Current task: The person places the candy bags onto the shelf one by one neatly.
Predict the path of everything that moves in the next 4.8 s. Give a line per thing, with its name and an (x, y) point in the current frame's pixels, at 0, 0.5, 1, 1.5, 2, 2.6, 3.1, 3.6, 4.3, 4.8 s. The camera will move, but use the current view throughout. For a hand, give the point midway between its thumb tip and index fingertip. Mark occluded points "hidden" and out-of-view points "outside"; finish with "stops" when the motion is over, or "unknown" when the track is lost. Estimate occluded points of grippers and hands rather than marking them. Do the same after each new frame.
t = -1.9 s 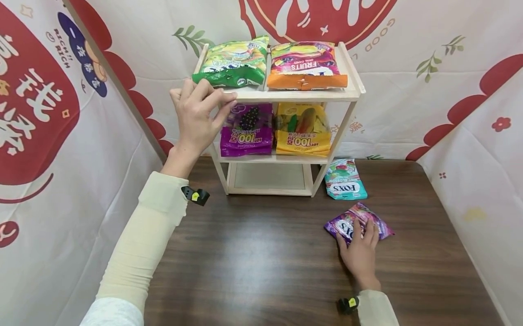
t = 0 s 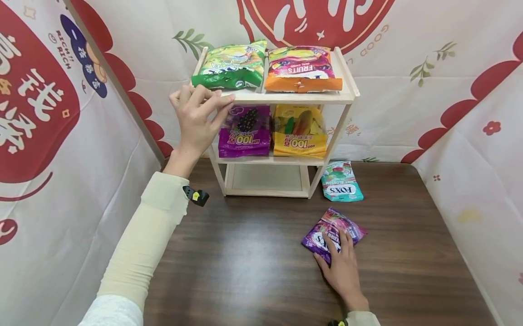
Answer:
purple Fox's berries candy bag: (333, 235) (334, 235) (333, 235) (327, 233) (316, 234) (315, 234) (314, 234) (315, 234) (297, 234) (295, 233)
left hand: (241, 99) (238, 105) (236, 106) (235, 109) (241, 102) (243, 99) (238, 106) (226, 104) (229, 103) (233, 101)
right hand: (329, 245) (334, 244) (348, 237) (336, 235) (331, 239) (332, 240) (333, 240) (333, 239) (316, 234) (315, 235)

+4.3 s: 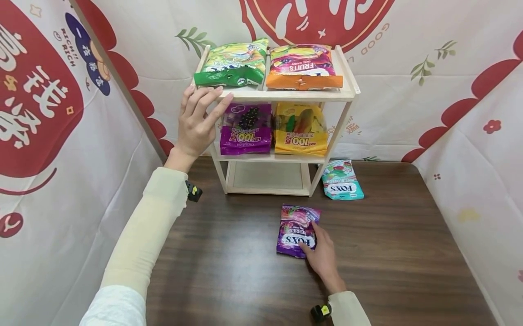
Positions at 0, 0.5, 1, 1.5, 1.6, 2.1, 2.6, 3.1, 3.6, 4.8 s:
purple Fox's berries candy bag: (297, 232) (296, 231) (294, 234) (293, 234) (293, 234) (293, 233) (293, 233) (291, 232) (292, 232) (287, 227)
right hand: (316, 232) (316, 233) (315, 234) (314, 233) (314, 232) (314, 231) (316, 224) (312, 227) (311, 227) (309, 223)

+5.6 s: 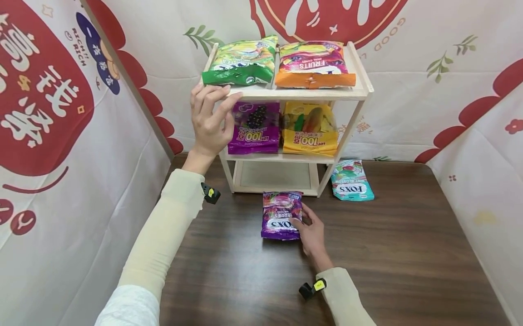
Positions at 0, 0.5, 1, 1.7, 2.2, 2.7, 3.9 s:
purple Fox's berries candy bag: (282, 216) (276, 206) (270, 199) (261, 192) (257, 189) stops
right hand: (304, 211) (297, 201) (293, 194) (282, 186) (277, 183) (277, 182) (265, 199)

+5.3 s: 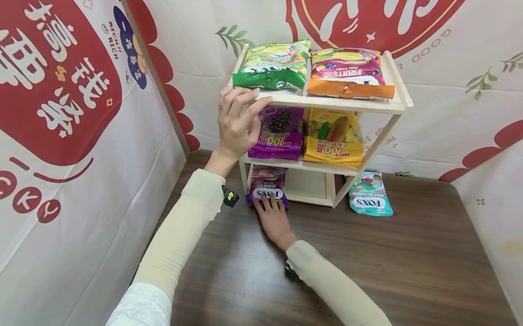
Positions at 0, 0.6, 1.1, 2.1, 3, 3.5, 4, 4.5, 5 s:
right hand: (268, 205) (265, 204) (268, 196) (270, 196) (288, 213) (321, 220) (350, 218) (364, 211) (365, 207)

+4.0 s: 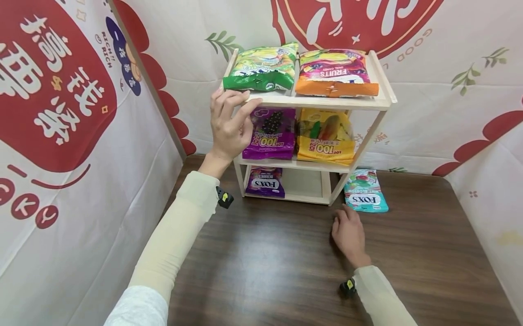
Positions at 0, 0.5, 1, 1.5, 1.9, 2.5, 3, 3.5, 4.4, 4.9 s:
teal Fox's mint candy bag: (364, 191) (364, 191) (364, 190) (364, 190) (364, 190) (360, 203) (355, 218) (352, 229) (344, 240) (330, 244)
right hand: (345, 215) (358, 207) (359, 204) (361, 206) (363, 208) (356, 219) (349, 230) (342, 240) (331, 250) (317, 257)

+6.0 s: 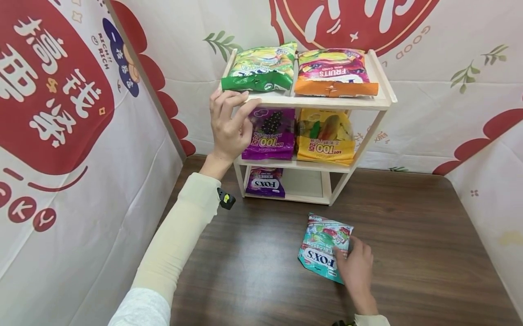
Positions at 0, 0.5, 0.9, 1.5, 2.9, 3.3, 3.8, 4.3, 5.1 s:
teal Fox's mint candy bag: (325, 246) (325, 246) (325, 245) (315, 242) (311, 240) (309, 239) (306, 235) (306, 229) (306, 222)
right hand: (353, 243) (350, 242) (350, 243) (342, 237) (335, 237) (337, 237) (333, 233) (332, 227) (331, 217)

